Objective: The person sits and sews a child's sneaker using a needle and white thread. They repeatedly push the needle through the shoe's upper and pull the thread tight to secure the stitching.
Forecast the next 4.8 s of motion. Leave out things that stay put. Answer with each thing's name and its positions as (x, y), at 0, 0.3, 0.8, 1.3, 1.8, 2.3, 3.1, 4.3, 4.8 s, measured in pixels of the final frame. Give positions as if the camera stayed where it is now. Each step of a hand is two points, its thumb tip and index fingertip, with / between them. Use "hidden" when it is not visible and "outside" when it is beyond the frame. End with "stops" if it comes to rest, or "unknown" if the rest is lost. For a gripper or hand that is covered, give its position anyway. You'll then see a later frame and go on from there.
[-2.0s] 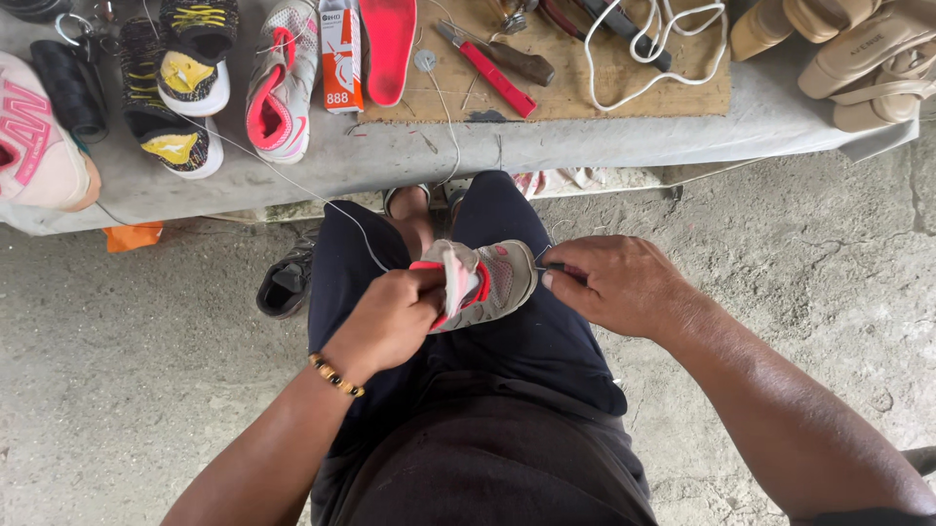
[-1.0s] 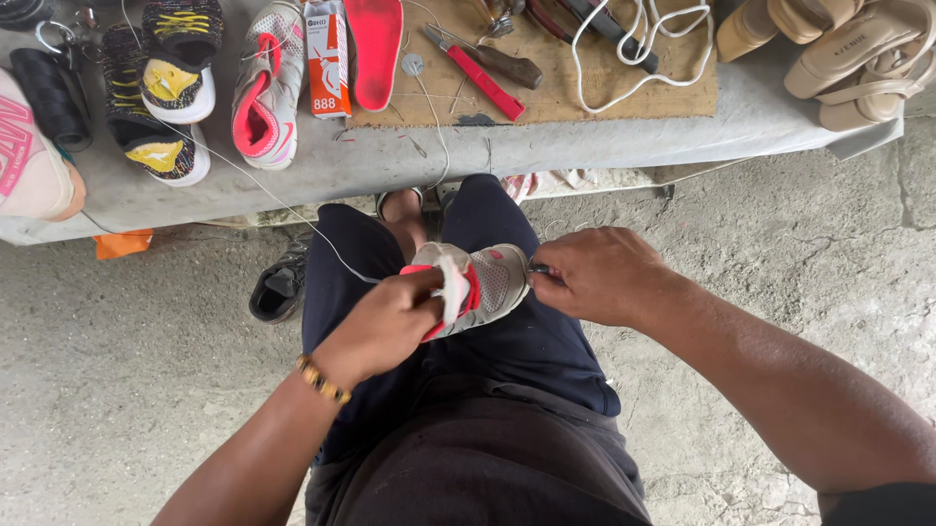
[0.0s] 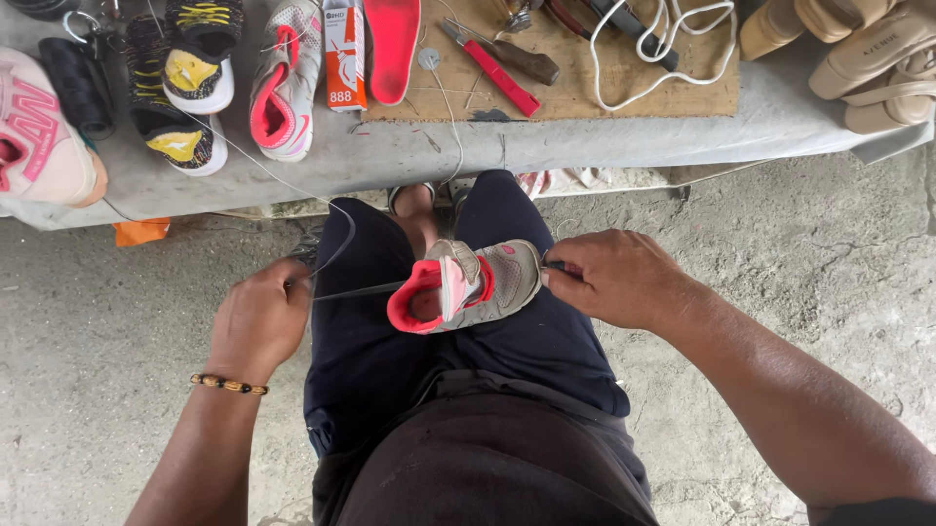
dark-handled stitching awl: (557, 266) (556, 267) (553, 266) (555, 267) (543, 272) (569, 264) (662, 252) (581, 260) (611, 264)
white sewing thread: (333, 256) (307, 265) (349, 263) (371, 246) (367, 252) (369, 250) (370, 247) (315, 269) (311, 261)
left hand: (307, 282)/(312, 274) (395, 292)/(410, 263) (376, 354)/(397, 338) (468, 289)/(474, 297) (463, 284)/(465, 289) (481, 286)/(481, 291) (468, 276)/(469, 271) (407, 293)/(406, 256) (389, 286)/(377, 307)
right hand: (543, 271)/(548, 263) (543, 269)/(546, 262) (538, 270)/(541, 261) (544, 269)/(542, 256) (535, 273)/(557, 284) (541, 269)/(583, 261) (674, 228)/(649, 240) (566, 267)/(560, 246) (603, 266)/(581, 259)

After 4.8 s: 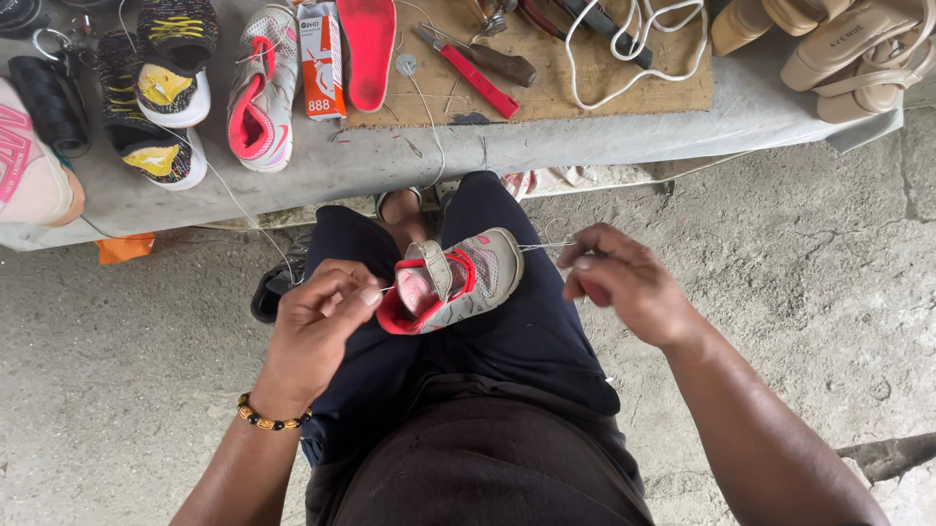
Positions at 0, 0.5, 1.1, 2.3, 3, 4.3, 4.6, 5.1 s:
grey and pink child's sneaker: (453, 282) (463, 281) (467, 289) (490, 275) (493, 277) (489, 273) (492, 275) (489, 281)
dark-handled stitching awl: (592, 263) (673, 266) hidden (593, 265) (538, 269) stops
white sewing thread: (292, 272) (329, 276) (339, 274) (326, 254) stops
left hand: (372, 294)/(361, 316) (455, 330)/(434, 289) (456, 310)/(432, 315) (500, 296)/(484, 264) (501, 278)/(479, 266) (502, 274)/(479, 266) stops
right hand: (584, 265)/(563, 259) (671, 227)/(678, 194) (572, 244)/(554, 250) (592, 262)/(576, 233) (539, 275)/(518, 253) (539, 260)/(520, 256) (534, 263)/(528, 264) (518, 273)/(517, 265)

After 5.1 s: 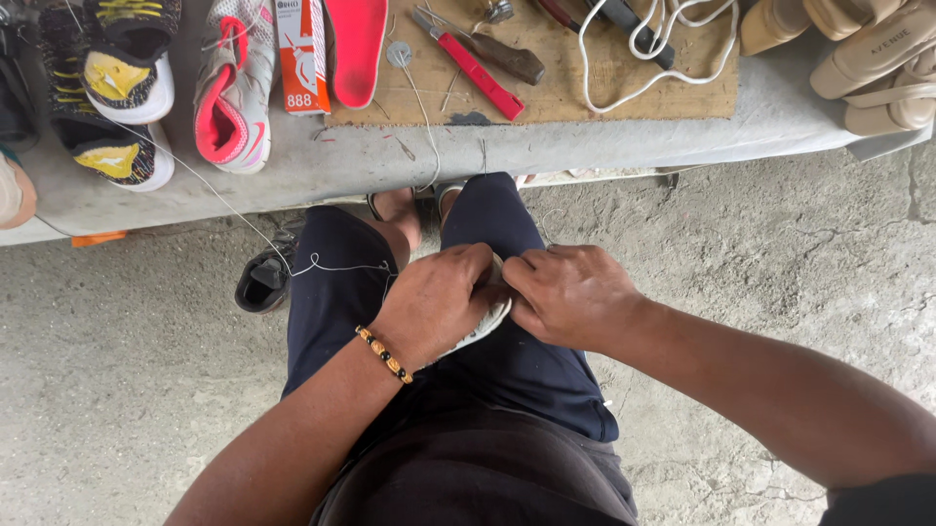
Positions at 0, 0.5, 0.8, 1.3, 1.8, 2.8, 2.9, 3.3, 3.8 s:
grey and pink child's sneaker: (488, 304) (459, 320) (460, 333) (449, 332) (449, 332) (470, 321) (467, 326) (464, 324) (466, 316)
white sewing thread: (314, 260) (314, 260) (314, 260) (307, 269) (293, 310) (342, 273) (337, 287) (340, 283) (343, 281)
left hand: (501, 287)/(477, 287) (396, 333)/(419, 276) (447, 283)/(445, 253) (372, 348)/(376, 314) (347, 392)/(353, 383) (483, 329)/(456, 352) (473, 350)/(459, 351) (467, 345)/(460, 346) (472, 340)/(471, 342)
right hand: (519, 291)/(518, 282) (546, 299)/(540, 278) (545, 310)/(533, 291) (545, 301)/(540, 277) (549, 301)/(541, 280) (535, 318)/(565, 312) (532, 316)/(566, 319) (529, 312)/(556, 312) (529, 309)/(563, 295)

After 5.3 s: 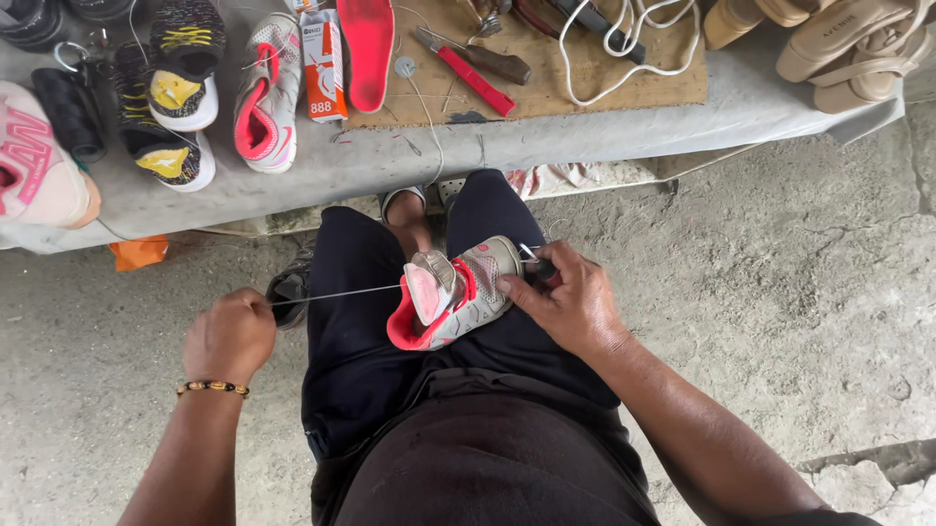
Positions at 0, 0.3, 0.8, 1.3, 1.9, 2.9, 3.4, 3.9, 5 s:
grey and pink child's sneaker: (458, 292) (458, 294) (460, 291) (459, 290) (460, 289) (456, 290) (453, 289) (480, 271) (484, 272)
dark-handled stitching awl: (541, 267) (559, 261) (572, 265) (654, 264) (552, 259) (541, 264) (616, 242) (536, 272) hidden
white sewing thread: (325, 297) (352, 298) (310, 300) (309, 299) (371, 270) (353, 305) (302, 251) (372, 262) (372, 262)
left hand: (261, 311)/(273, 314) (333, 297)/(323, 264) (397, 315)/(391, 279) (406, 313)/(400, 275) (411, 317)/(412, 312) (367, 328)/(325, 366) (404, 279)/(382, 255) (501, 275)/(484, 225) (494, 276)/(481, 229)
right hand: (505, 277)/(537, 262) (544, 268)/(539, 251) (560, 272)/(550, 254) (673, 251)/(635, 247) (543, 250)/(540, 276) (501, 272)/(547, 266) (594, 242)/(587, 230) (528, 276)/(507, 250) (533, 269)/(513, 258)

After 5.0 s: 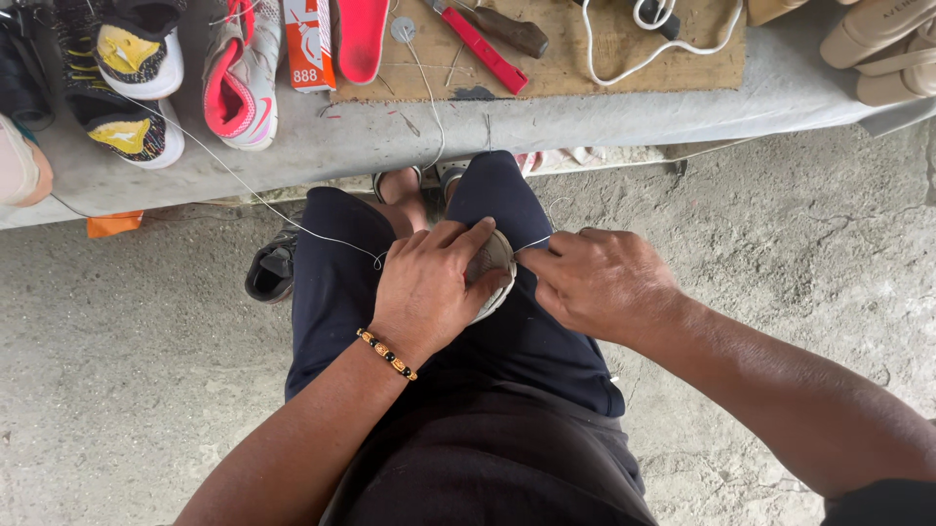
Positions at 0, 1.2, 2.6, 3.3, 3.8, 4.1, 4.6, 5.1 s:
grey and pink child's sneaker: (491, 269) (494, 275) (461, 294) (476, 299) (479, 294) (474, 294) stops
dark-handled stitching awl: hidden (526, 264) (558, 273) (561, 292) (547, 300) (540, 299) (546, 283) (551, 267)
left hand: (503, 276)/(490, 223) (499, 273)/(486, 262) (388, 312)/(398, 300) (451, 264)/(465, 291) (504, 313)/(513, 295) (518, 306)/(517, 293) (517, 305)/(514, 288) (444, 294)/(452, 288)
right hand: (546, 271)/(523, 257) (523, 263)/(538, 271) (548, 282)/(537, 266) (562, 293)/(537, 280) (550, 304)/(537, 297) (532, 305)/(545, 310) (518, 305)/(526, 305) (546, 278)/(534, 262)

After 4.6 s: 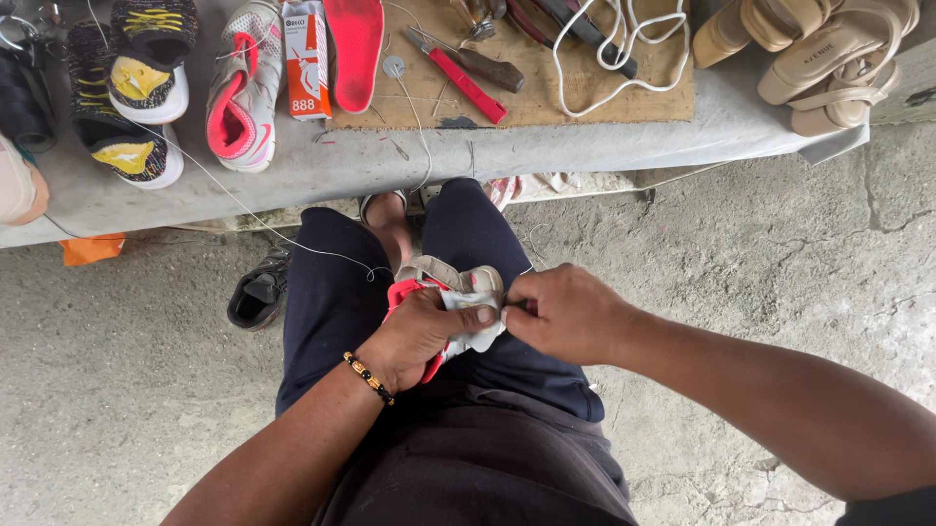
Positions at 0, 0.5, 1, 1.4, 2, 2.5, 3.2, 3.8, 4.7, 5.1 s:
dark-handled stitching awl: (528, 293) (532, 279) (539, 276) (543, 274) (534, 278) (520, 284) (557, 264) (562, 274) (558, 276) (562, 281)
white sewing thread: (363, 267) (363, 267) (363, 267) (333, 273) (333, 276) (341, 276) (340, 273) (344, 276) (296, 290) (297, 291)
left hand: (502, 315)/(498, 301) (432, 305)/(439, 301) (369, 321)/(370, 294) (368, 327)/(366, 311) (424, 321)/(437, 330) (437, 313)/(440, 311) (442, 306)/(445, 300) (432, 301)/(434, 290) (388, 321)/(391, 271) (395, 320)/(394, 280)
right hand: (502, 315)/(510, 316) (528, 288)/(516, 275) (531, 287)/(525, 273) (532, 283)/(525, 270) (525, 287)/(519, 271) (507, 284)/(541, 296) (512, 287)/(571, 272) (519, 299)/(543, 277) (544, 281)/(533, 262) (548, 286)/(540, 270)

